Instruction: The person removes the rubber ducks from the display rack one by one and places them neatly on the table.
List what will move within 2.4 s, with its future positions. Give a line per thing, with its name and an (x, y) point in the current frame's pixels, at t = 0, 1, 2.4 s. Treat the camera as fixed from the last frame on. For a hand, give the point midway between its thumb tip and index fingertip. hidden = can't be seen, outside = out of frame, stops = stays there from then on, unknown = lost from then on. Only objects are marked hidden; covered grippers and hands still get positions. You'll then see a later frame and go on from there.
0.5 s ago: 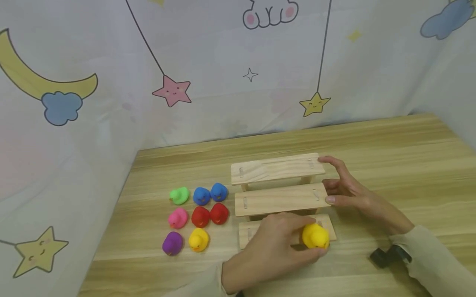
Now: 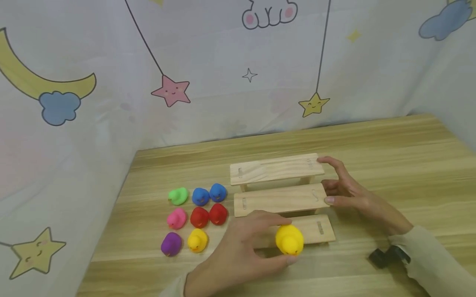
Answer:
yellow rubber duck: (289, 240) (220, 237) (217, 240)
left hand: (288, 239) (219, 237) (214, 242)

